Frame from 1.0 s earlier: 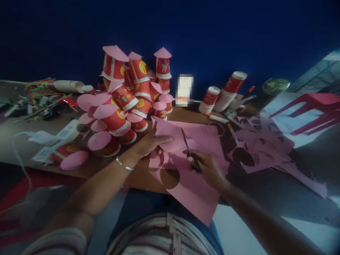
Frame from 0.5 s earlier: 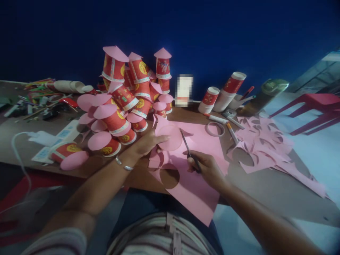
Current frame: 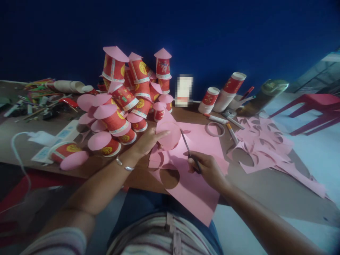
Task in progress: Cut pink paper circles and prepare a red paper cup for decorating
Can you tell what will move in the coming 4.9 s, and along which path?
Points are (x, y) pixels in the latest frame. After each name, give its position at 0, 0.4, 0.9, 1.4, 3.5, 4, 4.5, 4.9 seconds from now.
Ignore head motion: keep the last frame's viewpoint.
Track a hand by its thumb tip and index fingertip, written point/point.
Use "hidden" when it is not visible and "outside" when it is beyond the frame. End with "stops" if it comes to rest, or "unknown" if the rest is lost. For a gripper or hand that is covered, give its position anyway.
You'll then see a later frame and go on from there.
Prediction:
pink paper circle: (168, 132) (169, 134) (169, 135) hidden (168, 142) stops

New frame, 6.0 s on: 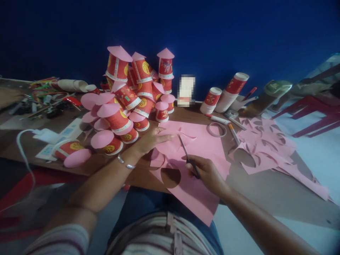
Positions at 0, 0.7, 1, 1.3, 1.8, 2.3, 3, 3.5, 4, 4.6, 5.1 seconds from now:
black-handled scissors: (189, 157) (188, 157) (188, 158) (188, 157) (188, 157) (188, 158) (188, 157) (188, 158) (188, 158) (182, 180) (184, 197)
pink paper circle: (169, 143) (169, 143) (168, 144) (168, 144) (168, 144) (167, 143) (167, 143) (166, 143) (166, 144) (163, 132) (165, 132)
large pink paper sheet with cutouts: (197, 190) (197, 190) (197, 190) (197, 190) (197, 190) (197, 190) (197, 190) (197, 190) (197, 190) (197, 190) (194, 183)
right hand: (184, 163)/(180, 160) (184, 162)/(181, 161) (186, 161)/(182, 162) (185, 163)/(181, 162) (186, 164)/(181, 162) (185, 163)/(181, 162) (184, 163)/(180, 162) (185, 163)/(181, 164) (185, 163)/(181, 163) (192, 187)/(182, 173) (190, 197)/(182, 186)

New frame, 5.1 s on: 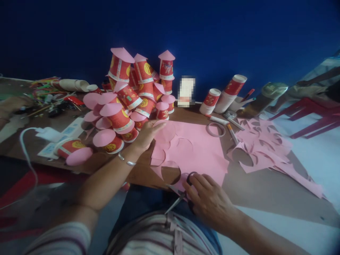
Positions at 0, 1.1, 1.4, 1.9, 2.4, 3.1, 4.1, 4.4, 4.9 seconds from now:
black-handled scissors: (183, 195) (197, 163) (202, 131) (197, 129) (196, 131) (196, 136) stops
pink paper circle: (165, 131) (165, 132) (174, 136) (186, 127) (180, 127) stops
large pink paper sheet with cutouts: (194, 181) (193, 151) (200, 157) stops
left hand: (167, 123)/(169, 122) (167, 128)/(168, 125) (180, 135)/(179, 133) (188, 121)/(185, 124) (183, 121)/(181, 124) (184, 123)/(185, 125) (184, 122)/(184, 126) (184, 122)/(182, 126) (184, 123)/(180, 128)
right hand: (190, 194)/(182, 183) (207, 166)/(197, 158) (193, 138)/(197, 129) (191, 129)/(193, 126) (191, 134)/(189, 130) (193, 140)/(189, 136) stops

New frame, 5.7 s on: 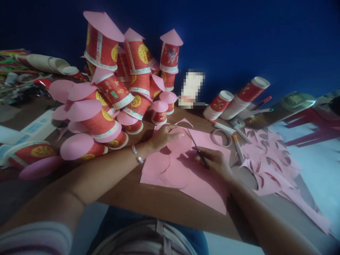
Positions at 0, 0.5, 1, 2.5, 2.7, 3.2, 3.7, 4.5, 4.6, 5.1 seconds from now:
black-handled scissors: (198, 149) (198, 150) (199, 150) (199, 150) (199, 150) (209, 144) (211, 144) (202, 151) stops
pink paper circle: (179, 141) (179, 140) (179, 140) (180, 139) (180, 139) (184, 144) (193, 143) (184, 136) stops
left hand: (186, 135)/(180, 137) (187, 134)/(180, 137) (186, 133)/(182, 134) (184, 131)/(183, 133) (185, 131)/(181, 134) (189, 138)/(184, 140) (194, 143)/(187, 143) (184, 132)/(178, 134) stops
right hand: (194, 157)/(190, 149) (195, 157)/(190, 149) (196, 155)/(191, 148) (195, 156)/(191, 147) (195, 155)/(192, 147) (200, 152)/(201, 140) (200, 149)/(202, 142) (198, 155)/(194, 145) stops

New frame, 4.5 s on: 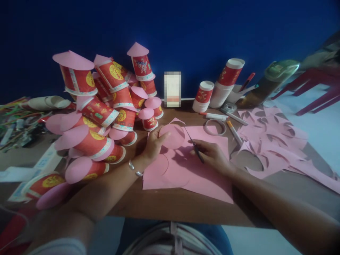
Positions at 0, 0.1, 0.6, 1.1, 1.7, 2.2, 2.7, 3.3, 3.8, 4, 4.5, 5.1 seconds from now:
black-handled scissors: (195, 146) (195, 146) (194, 146) (194, 146) (197, 144) (201, 138) (201, 139) (198, 140) (195, 143) (194, 144) (190, 146) (191, 147)
pink paper circle: (173, 137) (172, 137) (172, 137) (172, 137) (172, 137) (186, 145) (185, 146) (183, 146) (171, 130) (170, 129) (172, 131) (172, 131)
left hand: (171, 133)/(168, 135) (171, 133)/(168, 135) (173, 134)/(169, 136) (172, 133)/(168, 136) (172, 133)/(169, 134) (179, 150)/(188, 150) (186, 146)/(180, 147) (184, 143)/(173, 147) (171, 129)/(166, 134) (168, 128)/(164, 134) (170, 129)/(167, 134) (171, 130)/(168, 136)
right hand: (191, 151)/(187, 142) (191, 152)/(187, 142) (192, 151)/(187, 142) (192, 151)/(186, 143) (192, 149)/(189, 141) (192, 148)/(194, 138) (193, 147)/(194, 137) (191, 149)/(191, 138) (189, 151)/(188, 143) (189, 152)/(187, 144) (191, 153)/(184, 147) (192, 154)/(184, 147)

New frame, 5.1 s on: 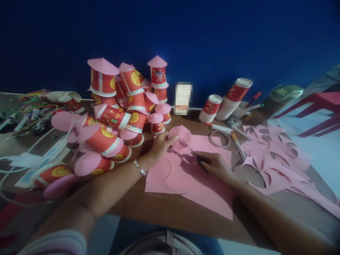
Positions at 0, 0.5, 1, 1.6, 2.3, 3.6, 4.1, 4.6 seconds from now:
black-handled scissors: (195, 154) (195, 154) (195, 154) (195, 154) (195, 154) (211, 156) (215, 155) (219, 155)
pink paper circle: (180, 137) (179, 137) (179, 137) (180, 137) (180, 137) (182, 137) (186, 154) (184, 157)
left hand: (179, 136)/(174, 141) (179, 136)/(174, 140) (180, 136)/(175, 140) (179, 137)/(176, 140) (179, 136)/(176, 139) (184, 138)/(180, 137) (187, 151)/(179, 154) (179, 156)/(180, 158)
right hand: (196, 161)/(189, 154) (198, 161)/(189, 154) (196, 161)/(189, 154) (196, 161)/(189, 155) (198, 161)/(189, 153) (220, 157)/(214, 158) (193, 154)/(193, 147) (188, 152)/(184, 147)

